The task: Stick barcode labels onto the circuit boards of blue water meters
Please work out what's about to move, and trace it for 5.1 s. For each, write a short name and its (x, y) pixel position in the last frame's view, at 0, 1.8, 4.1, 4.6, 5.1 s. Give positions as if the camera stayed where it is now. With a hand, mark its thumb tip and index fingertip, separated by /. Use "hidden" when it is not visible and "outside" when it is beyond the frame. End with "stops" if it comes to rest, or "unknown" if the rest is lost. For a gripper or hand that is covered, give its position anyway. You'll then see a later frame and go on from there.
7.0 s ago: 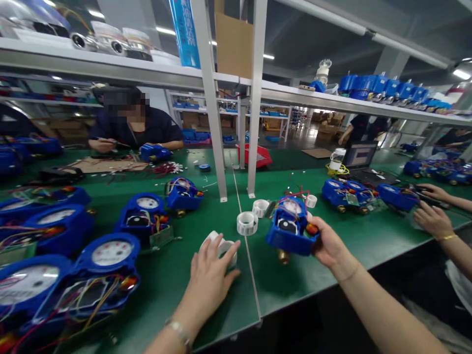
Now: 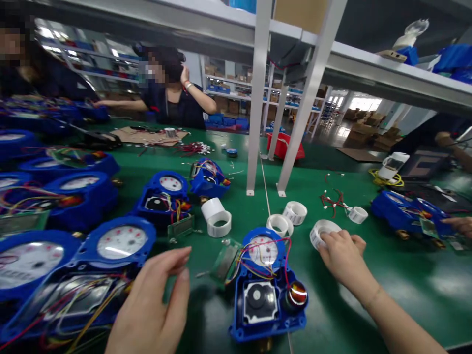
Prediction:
loose white barcode label roll: (216, 217) (186, 313) hidden hidden outside
large barcode label roll: (324, 235) (332, 246) stops
left hand: (190, 281)/(187, 261) (185, 312)/(162, 261) unknown
right hand: (323, 244)/(321, 245) outside/(278, 316) unknown

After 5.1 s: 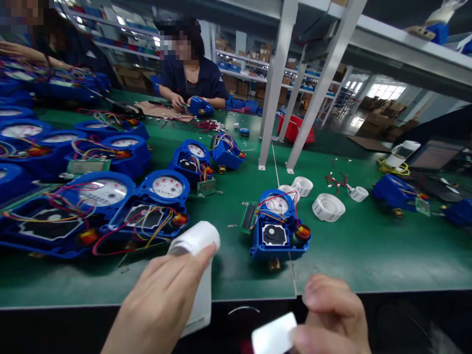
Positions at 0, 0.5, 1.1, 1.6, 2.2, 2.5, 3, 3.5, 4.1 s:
green circuit board: (249, 216) (249, 216) (249, 216) (241, 219) (283, 203) (304, 191) (302, 202) (310, 216) (307, 216)
loose white barcode label roll: (196, 251) (207, 217) (216, 206) stops
white barcode sticker: (274, 335) (364, 252) (388, 266) (391, 252) (378, 206) (372, 177) (349, 208) (328, 246) (324, 244)
left hand: (200, 269)/(218, 246) (217, 217)/(228, 213) (227, 231)/(253, 196) (231, 233)/(243, 193) (283, 212)/(252, 167) (289, 185)/(285, 192) (294, 185)/(282, 200) (313, 196)/(289, 206) (312, 196)/(286, 201)
right hand: (286, 323)/(289, 330) (314, 272)/(361, 269) (321, 275)/(378, 275) (306, 273)/(346, 255) (310, 225)/(375, 219) (332, 200)/(367, 192) (358, 213)/(360, 218) (329, 235)/(349, 248) (326, 237)/(347, 246)

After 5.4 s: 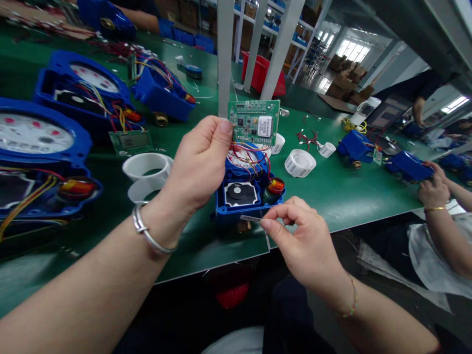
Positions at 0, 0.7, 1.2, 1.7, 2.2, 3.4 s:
blue water meter: (246, 184) (246, 184) (252, 185) (244, 186) (304, 219) (342, 174)
green circuit board: (254, 122) (251, 124) (247, 140) (222, 147) (288, 209) (350, 186)
medium barcode label roll: (249, 120) (249, 120) (249, 120) (249, 120) (249, 120) (255, 138)
small barcode label roll: (327, 149) (327, 149) (327, 149) (327, 149) (327, 149) (317, 131)
left hand: (228, 122)/(232, 147) (228, 121)/(231, 149) (228, 131)/(229, 151) (216, 138)/(226, 144) (294, 184)/(303, 189) (254, 153)/(257, 145)
right hand: (266, 220)/(264, 228) (263, 217)/(261, 224) (259, 212)/(282, 203) (269, 202)/(282, 175) (340, 245)/(325, 215) (313, 125)/(318, 122)

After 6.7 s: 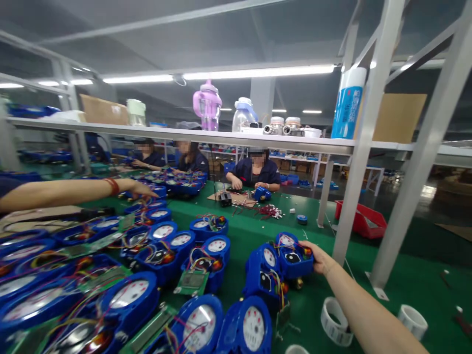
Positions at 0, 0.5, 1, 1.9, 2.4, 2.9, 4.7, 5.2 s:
blue water meter: (294, 257) (355, 256) outside outside stops
green circuit board: hidden (323, 236) outside outside hidden outside outside outside
right hand: (294, 240)/(290, 244) (365, 240)/(355, 241) outside outside unknown

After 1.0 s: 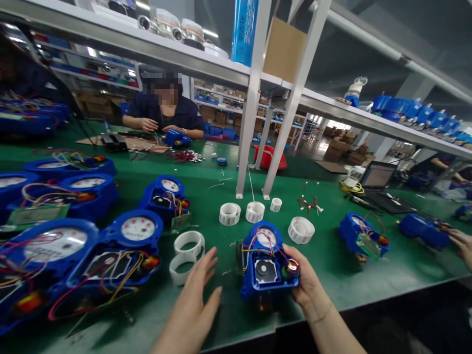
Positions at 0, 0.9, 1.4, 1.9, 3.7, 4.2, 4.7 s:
green circuit board: (240, 256) (242, 256) (294, 237) (311, 239) (233, 261) stops
left hand: (220, 285)/(214, 253) (225, 275)/(212, 251) unknown
right hand: (279, 246)/(273, 249) (245, 277)/(240, 233) (293, 268)/(310, 216) (279, 251)/(275, 235) unknown

